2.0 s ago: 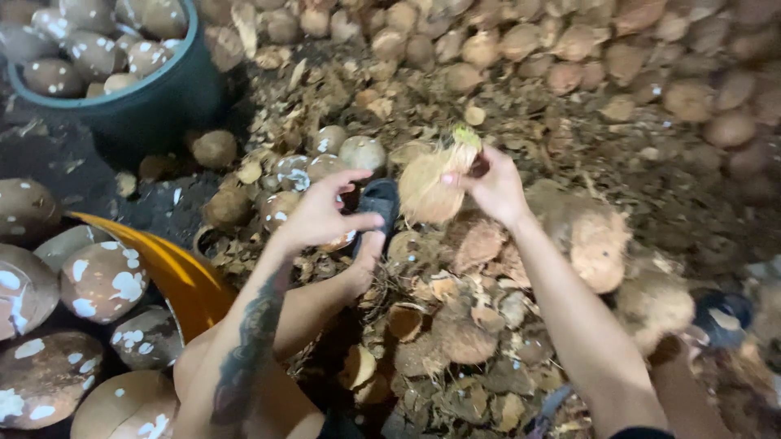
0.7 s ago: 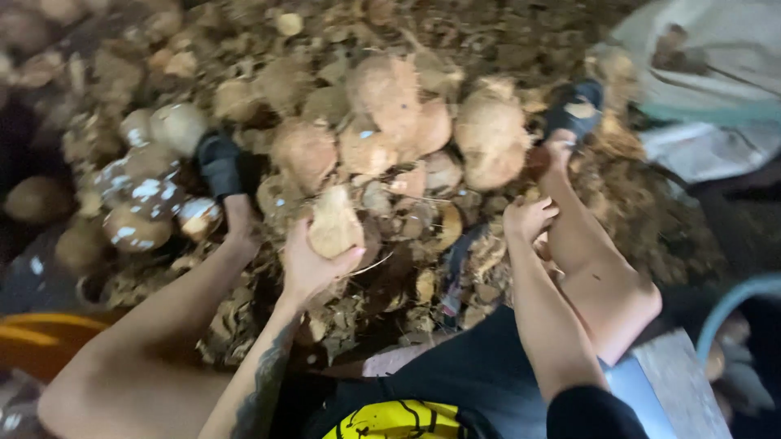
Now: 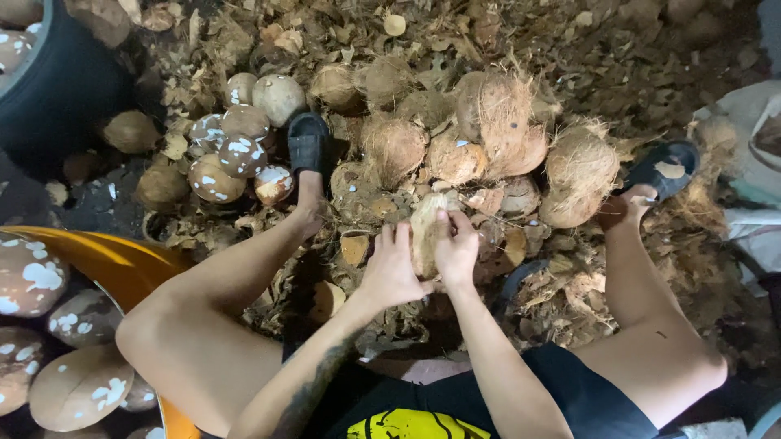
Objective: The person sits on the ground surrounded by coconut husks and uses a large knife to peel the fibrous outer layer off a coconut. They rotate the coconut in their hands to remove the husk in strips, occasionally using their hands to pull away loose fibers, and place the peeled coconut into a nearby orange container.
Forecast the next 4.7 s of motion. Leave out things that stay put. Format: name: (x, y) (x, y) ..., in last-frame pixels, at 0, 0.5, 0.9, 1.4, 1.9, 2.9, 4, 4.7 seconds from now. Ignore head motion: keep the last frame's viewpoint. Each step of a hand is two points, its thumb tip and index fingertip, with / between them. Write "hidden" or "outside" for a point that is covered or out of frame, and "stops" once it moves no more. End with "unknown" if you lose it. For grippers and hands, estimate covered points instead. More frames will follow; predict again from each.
pale tan coconut: (427, 239) (426, 246) (433, 251) (434, 244) (421, 239) (402, 244) (409, 231) (452, 236)
left hand: (438, 288)/(408, 223) (451, 282)/(426, 224) (451, 284)/(424, 236) (450, 280)/(423, 226) (438, 281)/(416, 225) (405, 249)/(365, 214) (423, 230)/(385, 208) (459, 262)/(447, 208)
right hand: (440, 213)/(436, 215) (437, 211)/(427, 213) (446, 211)/(440, 227) (449, 199)/(439, 209) (438, 183)/(446, 191) (492, 161)/(473, 188) (425, 275)/(427, 272) (572, 254)/(610, 236)

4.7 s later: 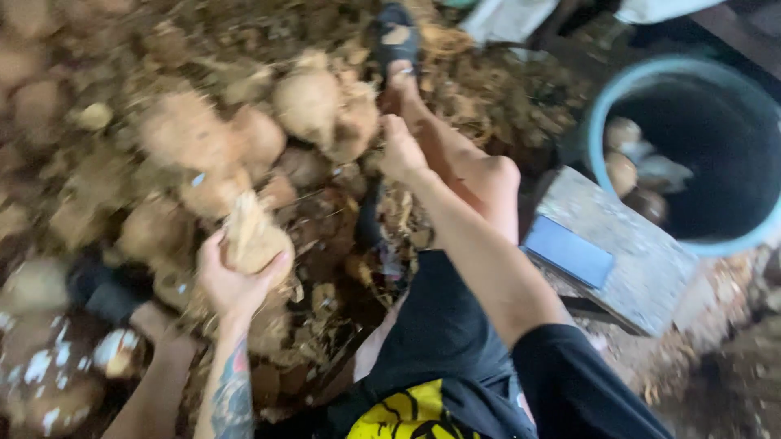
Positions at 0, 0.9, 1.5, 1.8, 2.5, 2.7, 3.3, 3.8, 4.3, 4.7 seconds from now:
pale tan coconut: (256, 244) (247, 242) (251, 292) (258, 275) (249, 288) (242, 273) (246, 260) (222, 302) (213, 313) (228, 312)
left hand: (285, 256)/(228, 229) (259, 258)/(205, 219) (276, 302)/(232, 252) (281, 283)/(231, 257) (282, 300)/(227, 263) (271, 279)/(217, 253) (276, 272)/(219, 245) (257, 308)/(202, 270) (252, 325)/(197, 284) (261, 327)/(220, 280)
right hand: (376, 157)/(383, 119) (319, 164)/(324, 149) (245, 273)/(239, 261) (238, 252)/(243, 233) (361, 75)/(357, 74) (387, 91)/(386, 87) (345, 168)/(359, 166) (187, 271)/(216, 291) (210, 216)/(233, 259) (211, 218)/(234, 254)

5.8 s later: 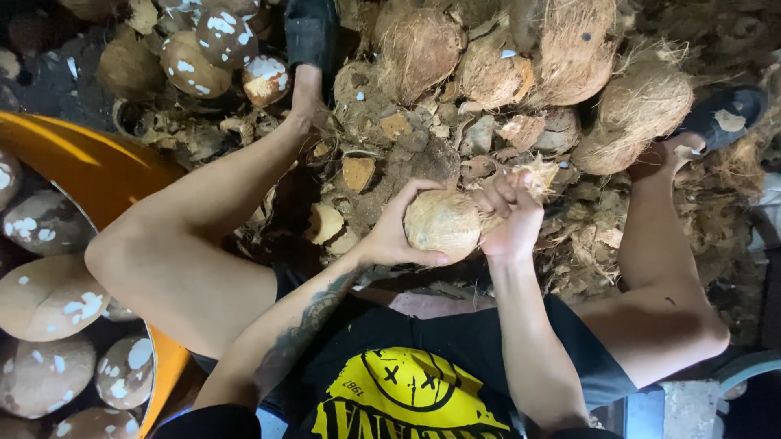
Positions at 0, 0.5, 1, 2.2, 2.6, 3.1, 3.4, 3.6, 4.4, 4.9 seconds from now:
pale tan coconut: (442, 226) (429, 236) (450, 240) (395, 197) (384, 190) (386, 187) (394, 179) (390, 184) (408, 182) (409, 187)
large curved knife: (524, 234) (524, 234) (524, 234) (524, 234) (519, 239) (519, 234) (545, 237) (544, 243) (455, 227) (449, 231)
long strip of fibrous husk: (530, 183) (546, 205) (601, 191) (609, 198) (602, 220) stops
left hand: (446, 261)/(444, 186) (438, 245)/(441, 194) (442, 270)/(459, 197) (405, 220)/(383, 160) (385, 167)/(379, 161) (383, 170)/(368, 165) (408, 201)/(386, 143) (401, 194)/(386, 148) (420, 216)/(403, 154) (421, 220)/(405, 158)
right hand: (515, 185)/(508, 173) (504, 186)/(475, 215) (570, 173)/(545, 184) (566, 212)/(615, 208) (483, 262)/(500, 263) (492, 254)/(502, 248) (528, 245)/(528, 239) (493, 264)/(497, 271) (445, 274)/(443, 274) (447, 275)/(449, 276)

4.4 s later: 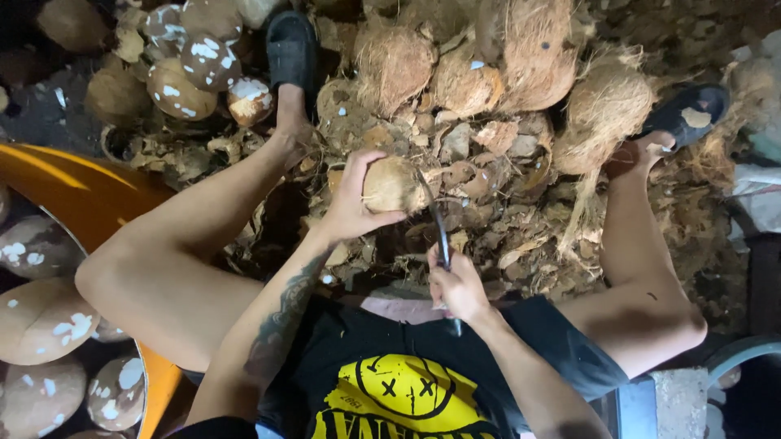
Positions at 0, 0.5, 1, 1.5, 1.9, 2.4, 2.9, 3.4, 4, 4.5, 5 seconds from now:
large curved knife: (439, 229) (434, 233) (432, 234) (441, 242) (474, 228) (422, 221) (466, 237) (441, 236) (464, 265) (475, 281) (464, 268)
left hand: (406, 220)/(387, 161) (407, 224)/(389, 164) (406, 225)/(387, 163) (404, 225)/(381, 161) (382, 187)/(367, 155) (394, 228)/(381, 164) (393, 205)/(374, 154) (394, 204)/(378, 154) (388, 197)/(377, 156) (381, 191)/(374, 157) (381, 192)/(370, 153)
right hand: (433, 276)/(431, 275) (434, 277)/(437, 277) (431, 275)/(432, 274) (425, 280)/(428, 282) (443, 287)/(451, 283) (421, 258)/(424, 257) (443, 291)/(436, 291) (428, 275)/(429, 293) (431, 302)/(431, 309) (426, 314)/(433, 329) (424, 308)/(426, 318)

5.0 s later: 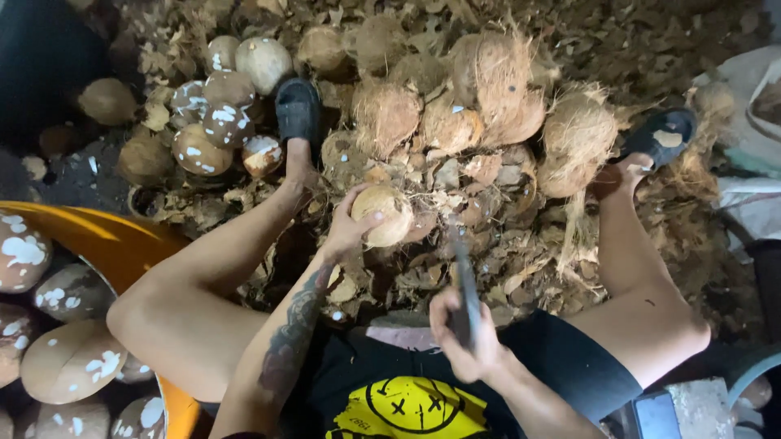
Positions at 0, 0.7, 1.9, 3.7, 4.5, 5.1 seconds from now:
pale tan coconut: (382, 216) (382, 214) (378, 215) (360, 233) (366, 234) (363, 227)
large curved knife: (466, 283) (416, 255) (420, 253) (407, 264) (510, 390) (437, 303)
left hand: (382, 219)/(370, 186) (398, 226)/(381, 186) (387, 215)/(374, 186) (356, 208)/(373, 201) (346, 210)/(376, 205) (341, 207)/(373, 203)
right hand: (429, 319)/(433, 328) (420, 304)/(423, 286) (421, 285)/(421, 286) (413, 306)/(411, 292) (455, 316)/(466, 355) (416, 299)/(409, 272)

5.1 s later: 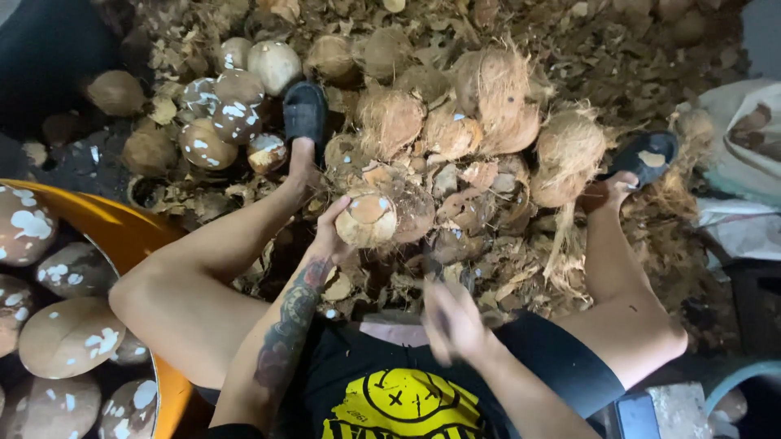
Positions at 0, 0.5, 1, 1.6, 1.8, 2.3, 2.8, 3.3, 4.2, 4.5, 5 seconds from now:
large curved knife: (436, 293) (493, 340) (496, 361) (401, 246) (416, 252) (421, 260) (418, 269) (414, 271) (425, 276) (406, 246) (425, 275)
left hand: (347, 197)/(377, 197) (352, 200)/(374, 200) (352, 195)/(371, 197) (352, 202)/(376, 192) (334, 209)/(367, 196) (325, 205)/(375, 205) (329, 192)/(366, 192) (329, 200)/(363, 193) (342, 210)/(354, 186) (338, 189)/(362, 185) (345, 195)/(371, 199)
right hand: (415, 287)/(410, 262) (430, 316)/(426, 313) (416, 315)/(417, 306) (421, 296)/(421, 287) (421, 298)/(419, 301) (423, 296)/(425, 304) (423, 298)/(420, 293) (420, 297)/(420, 296) (412, 352)/(421, 351) (410, 284)/(410, 292) (422, 300)/(431, 313)

